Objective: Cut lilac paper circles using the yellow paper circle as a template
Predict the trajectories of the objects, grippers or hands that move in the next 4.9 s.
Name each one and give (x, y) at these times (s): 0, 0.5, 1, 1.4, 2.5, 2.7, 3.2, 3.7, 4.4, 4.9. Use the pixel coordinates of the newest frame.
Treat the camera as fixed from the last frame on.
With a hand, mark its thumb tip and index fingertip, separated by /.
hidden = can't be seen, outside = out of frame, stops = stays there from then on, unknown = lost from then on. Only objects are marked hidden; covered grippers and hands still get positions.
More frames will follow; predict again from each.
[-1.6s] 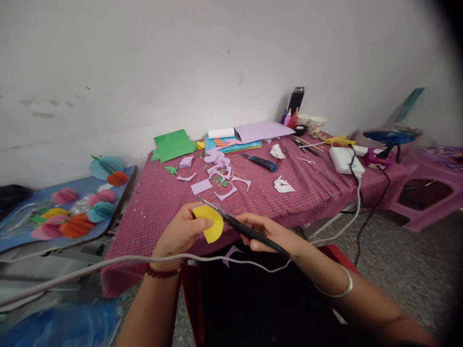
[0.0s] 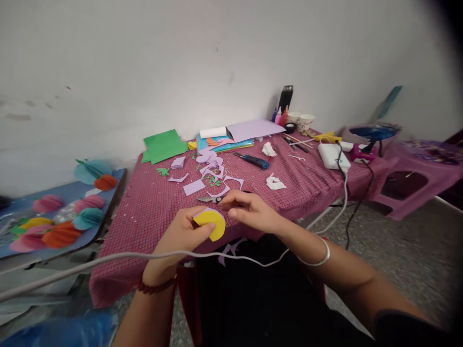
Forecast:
yellow semicircular paper template: (213, 223) (221, 217) (206, 212) (187, 212) (197, 210) (197, 210) (197, 212) (192, 215) (194, 205) (197, 206)
black-handled scissors: (218, 200) (218, 200) (229, 202) (226, 201) (223, 219) (223, 219) (225, 221) stops
left hand: (216, 226)/(215, 227) (224, 218)/(225, 215) (206, 205)/(204, 205) (187, 203)/(184, 204) (198, 200)/(193, 200) (197, 200)/(193, 200) (198, 202)/(194, 199) (196, 206)/(190, 206) (193, 199)/(188, 200) (196, 197)/(192, 198)
right hand: (227, 213)/(221, 208) (224, 218)/(229, 218) (242, 208)/(232, 202) (233, 206)/(228, 198) (233, 246)/(216, 214) (231, 245)/(216, 215) (235, 247)/(216, 217) (237, 251)/(219, 221) (239, 250)/(221, 221) (231, 251)/(218, 219)

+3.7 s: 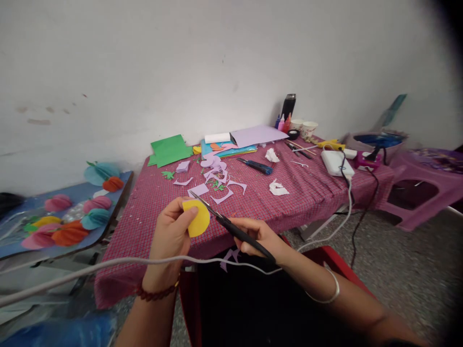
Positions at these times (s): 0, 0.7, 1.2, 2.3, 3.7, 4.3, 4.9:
yellow semicircular paper template: (198, 217) (199, 208) (202, 208) (204, 213) (201, 232) (203, 232) (205, 232)
black-handled scissors: (229, 226) (232, 226) (229, 227) (230, 226) (235, 236) stops
left hand: (201, 208)/(195, 209) (198, 202)/(194, 202) (201, 200)/(198, 201) (205, 205)/(200, 204) (210, 224)/(205, 220) (212, 224)/(206, 221) (213, 225)/(208, 223)
right hand: (240, 254)/(223, 224) (242, 253)/(224, 224) (234, 254)/(222, 222) (236, 252)/(224, 222) (251, 263)/(224, 234) (247, 262)/(226, 235) (251, 264)/(227, 234)

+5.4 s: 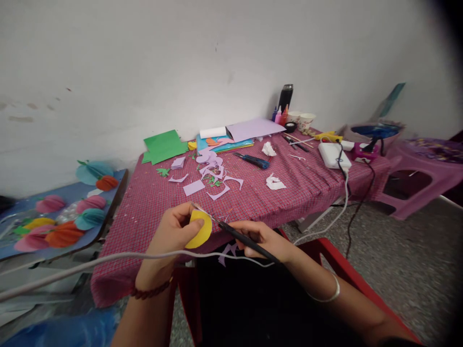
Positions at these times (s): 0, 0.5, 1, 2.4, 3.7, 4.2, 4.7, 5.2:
yellow semicircular paper template: (200, 229) (200, 229) (199, 230) (200, 237) (196, 205) (199, 210) (202, 221) (204, 222)
black-handled scissors: (234, 233) (234, 233) (233, 234) (239, 233) (228, 198) (243, 205) (238, 215) (237, 217)
left hand: (207, 222)/(201, 220) (207, 223)/(201, 222) (206, 223)/(201, 221) (206, 233)/(204, 231) (194, 201)/(195, 202) (194, 207)/(199, 203) (199, 208)/(205, 215) (199, 208)/(206, 213)
right hand: (242, 258)/(223, 230) (242, 258)/(224, 231) (248, 260)/(225, 235) (252, 259)/(229, 227) (235, 204)/(225, 191) (251, 228)/(233, 193) (250, 227)/(230, 205) (249, 238)/(230, 209)

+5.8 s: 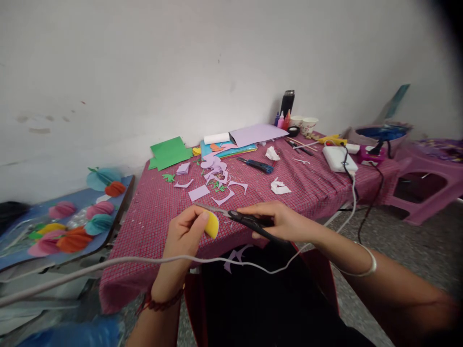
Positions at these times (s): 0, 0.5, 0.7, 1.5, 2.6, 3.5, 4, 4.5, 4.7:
yellow semicircular paper template: (211, 225) (210, 208) (209, 205) hidden (252, 196) (250, 199) (203, 213) (190, 217) (189, 218)
black-handled scissors: (244, 220) (234, 206) stops
rounded lilac paper cutout: hidden hidden hidden (232, 219) (215, 173) stops
rectangular lilac paper piece: (199, 193) (199, 193) (199, 193) (199, 193) (199, 193) (214, 216) (202, 220) (191, 216) (192, 218)
left hand: (207, 213)/(212, 225) (202, 205)/(210, 205) (202, 206)/(207, 204) (226, 223)/(234, 219) (200, 178)/(197, 173) (207, 215)/(210, 212) (188, 208)/(193, 205) (190, 221)/(190, 222) (189, 223)/(188, 221)
right hand: (250, 235)/(234, 213) (243, 209)/(234, 201) (242, 208)/(236, 204) (243, 219)/(240, 226) (259, 203)/(262, 209) (261, 206)/(259, 208) (213, 215)/(218, 219) (197, 219)/(195, 217) (198, 217)/(197, 218)

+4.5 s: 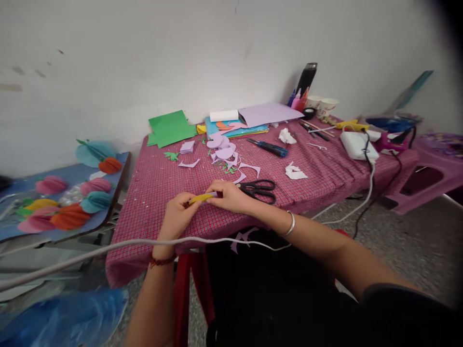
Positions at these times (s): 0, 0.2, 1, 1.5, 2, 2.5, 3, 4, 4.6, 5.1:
left hand: (201, 202)/(201, 203) (199, 205)/(197, 202) (199, 202)/(197, 206) (190, 196)/(193, 208) (198, 205)/(197, 207) stops
right hand: (208, 200)/(205, 198) (209, 198)/(208, 199) (210, 198)/(212, 201) (212, 197)/(216, 199) (211, 200)/(215, 200) (211, 200)/(211, 201) (212, 200)/(214, 201) stops

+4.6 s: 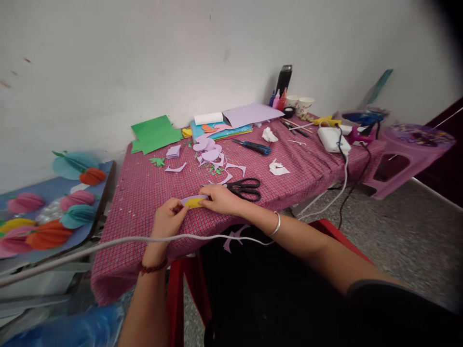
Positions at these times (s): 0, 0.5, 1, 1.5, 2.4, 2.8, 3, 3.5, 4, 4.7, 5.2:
yellow semicircular paper template: (194, 203) (194, 202) (195, 202) (196, 198) (246, 173) (251, 196) (248, 208) (245, 212) (246, 209) stops
rectangular lilac paper piece: (194, 200) (193, 200) (194, 198) (197, 193) (251, 170) (256, 191) (251, 201) (246, 203) (248, 201) stops
left hand: (188, 207)/(184, 212) (189, 207)/(184, 214) (190, 206)/(184, 213) (178, 201)/(179, 203) (244, 176)/(245, 188) (255, 198)/(251, 193) (254, 211)/(251, 205) (249, 214)/(248, 211) (251, 211)/(249, 205) stops
right hand: (201, 202)/(203, 203) (201, 202)/(204, 203) (201, 202)/(205, 203) (202, 196)/(206, 197) (258, 176)/(260, 182) (264, 198)/(264, 186) (256, 205)/(256, 196) (251, 205)/(254, 211) (253, 202)/(257, 209) (250, 204)/(254, 210) (252, 203)/(252, 196)

